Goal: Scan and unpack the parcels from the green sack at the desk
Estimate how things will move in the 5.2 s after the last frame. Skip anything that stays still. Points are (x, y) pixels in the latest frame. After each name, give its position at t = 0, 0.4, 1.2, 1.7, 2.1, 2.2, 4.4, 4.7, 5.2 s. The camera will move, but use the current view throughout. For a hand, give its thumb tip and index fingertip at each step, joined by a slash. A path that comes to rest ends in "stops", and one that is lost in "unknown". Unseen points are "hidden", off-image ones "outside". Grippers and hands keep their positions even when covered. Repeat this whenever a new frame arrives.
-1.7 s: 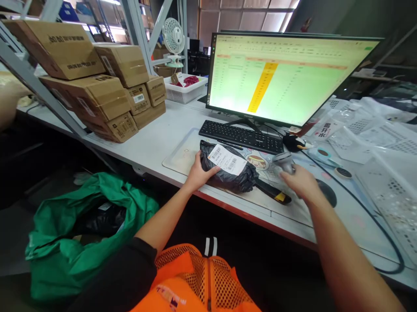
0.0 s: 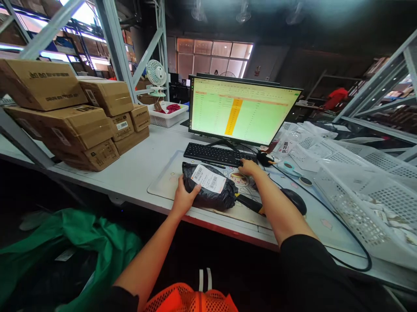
black plastic parcel with white label: (209, 185) (197, 186) (158, 188) (161, 196) (173, 208) (185, 206) hidden hidden hidden
black and yellow utility knife: (250, 204) (250, 204) (214, 172) (190, 180) (243, 192) (244, 195) (254, 206) stops
clear zip pouch with pale blue trim: hidden hidden hidden hidden hidden hidden (213, 201) (203, 206) (220, 198)
left hand: (198, 185)/(187, 174) (188, 183)/(175, 171) (160, 188)/(146, 172) (170, 198)/(168, 177) (182, 205)/(180, 183) (190, 193)/(188, 178) (193, 214)/(208, 202) (194, 217)/(192, 200) (207, 217)/(201, 197)
right hand: (236, 168)/(240, 163) (237, 178)/(235, 171) (221, 172)/(216, 167) (196, 176)/(192, 177) (244, 192)/(242, 186) (243, 195)/(241, 187) (304, 235)/(299, 226) (211, 213)/(208, 196) (233, 209)/(234, 196)

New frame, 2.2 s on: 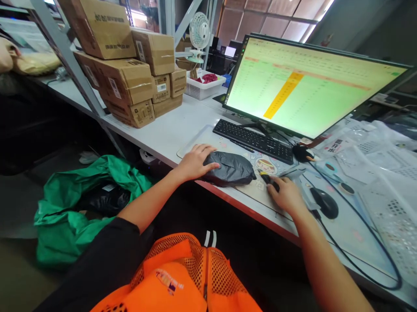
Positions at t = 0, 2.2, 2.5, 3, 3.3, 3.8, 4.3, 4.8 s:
black and yellow utility knife: (270, 182) (284, 193) stops
clear zip pouch with pale blue trim: hidden (239, 178) (230, 179) (251, 175) (241, 179) (239, 173) (229, 170) (228, 171)
left hand: (219, 165)/(219, 151) (216, 185)/(234, 177) (219, 186)/(221, 171) (234, 189)/(233, 169) (234, 184)/(240, 171) (218, 180)/(231, 166) (214, 179)/(228, 168) (216, 184)/(227, 172)
right hand: (269, 181)/(269, 175) (340, 234)/(335, 225) (236, 187)/(237, 172) (263, 189)/(264, 179) (244, 187)/(245, 188) (259, 180)/(255, 183) (235, 176)/(237, 176) (237, 178)/(238, 183)

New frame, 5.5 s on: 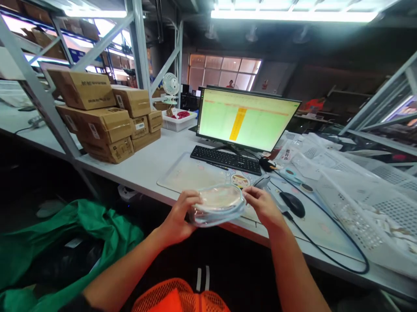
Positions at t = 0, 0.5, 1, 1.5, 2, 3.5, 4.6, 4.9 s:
clear zip pouch with pale blue trim: (217, 205) (219, 190) (211, 190) (209, 189) (200, 177) stops
beige silicone bra pad: hidden hidden hidden hidden (250, 183) (225, 233) (227, 241) (228, 247)
left hand: (201, 217)/(203, 203) (196, 191)/(205, 185) (207, 203)/(211, 184) (209, 189)/(210, 178) (196, 180)/(195, 167) (220, 217)/(224, 208) (224, 230)/(222, 229) (224, 236)/(227, 225)
right hand: (236, 193)/(237, 196) (228, 177)/(224, 179) (220, 189)/(218, 185) (207, 184)/(210, 185) (253, 186)/(258, 183) (226, 228)/(223, 224) (234, 226)/(237, 226) (230, 228)/(235, 216)

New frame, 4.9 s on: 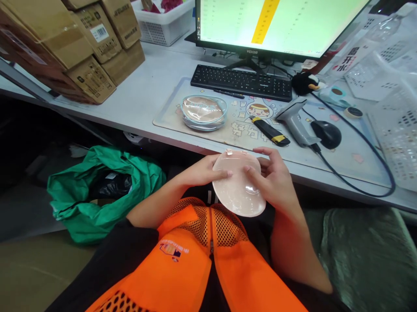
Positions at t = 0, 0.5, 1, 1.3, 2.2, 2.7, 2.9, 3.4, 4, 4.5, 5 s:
beige silicone bra pad: (239, 184) (238, 184) (242, 190) (241, 191) (239, 191) (238, 190) (235, 184) (235, 182) (231, 166) stops
left hand: (236, 175)/(240, 163) (232, 182)/(240, 159) (235, 187)/(243, 164) (234, 193)/(245, 159) (233, 188)/(243, 174) (235, 183)/(240, 179) (235, 172)/(236, 170) (230, 175)/(231, 173) (224, 160)/(223, 159) (225, 162)/(223, 161) (225, 159)/(224, 155)
right hand: (244, 167)/(251, 153) (242, 172)/(238, 161) (235, 175)/(235, 168) (236, 173)/(241, 175) (239, 167)/(242, 170) (237, 165)/(240, 167) (236, 165)/(247, 147) (242, 177)/(235, 166) (239, 177)/(240, 174) (240, 170)/(243, 174) (238, 180)/(239, 179)

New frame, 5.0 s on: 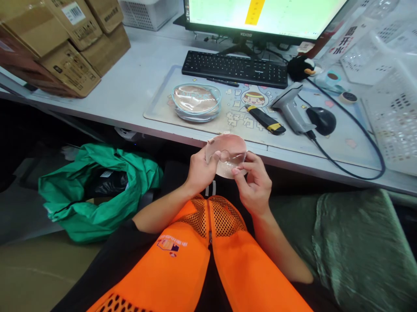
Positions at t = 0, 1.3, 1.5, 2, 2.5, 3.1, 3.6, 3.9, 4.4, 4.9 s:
beige silicone bra pad: (226, 155) (232, 158) (232, 159) (239, 181) (242, 186) (242, 190) (242, 200) (241, 201) (237, 199) (226, 177)
left hand: (220, 150)/(219, 146) (225, 152)/(224, 148) (227, 152)/(224, 148) (234, 166)/(228, 169) (223, 157)/(233, 167) (220, 153)/(231, 150) (223, 169)/(229, 165) (224, 173)/(228, 171) (228, 168)/(224, 165) (215, 150)/(207, 153)
right hand: (234, 170)/(235, 169) (248, 156)/(250, 162) (247, 156)/(251, 163) (240, 167)/(238, 161) (244, 166)/(236, 163) (242, 170)/(233, 164) (243, 179)/(232, 173) (243, 181)/(237, 180) (242, 180)/(240, 181) (280, 161)/(275, 164)

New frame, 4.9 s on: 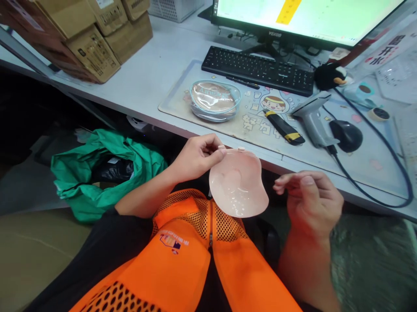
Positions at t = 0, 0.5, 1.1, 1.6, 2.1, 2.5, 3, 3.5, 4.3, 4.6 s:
clear zip pouch with pale blue trim: (214, 101) (214, 101) (214, 101) (214, 101) (219, 99) (224, 102) (225, 108) (225, 135) (226, 197) (215, 172)
beige silicone bra pad: (238, 183) (252, 181) (269, 178) (238, 147) (283, 135) (263, 106) (226, 109) (225, 138) (229, 200) (219, 175)
left hand: (230, 153)/(221, 155) (246, 146)/(232, 152) (275, 130)/(252, 145) (218, 111)/(211, 125) (226, 116)/(220, 88) (226, 116)/(224, 90) (211, 90)/(208, 91) (208, 117)/(207, 103) (220, 172)/(237, 146) (212, 143)/(219, 140)
right hand: (299, 174)/(293, 176) (263, 172)/(259, 155) (279, 163)/(265, 153) (310, 148)/(301, 145) (287, 142)/(291, 134) (273, 106)/(271, 105) (245, 102)/(241, 104) (262, 136)/(255, 115) (240, 155)/(231, 157) (250, 168)/(250, 171)

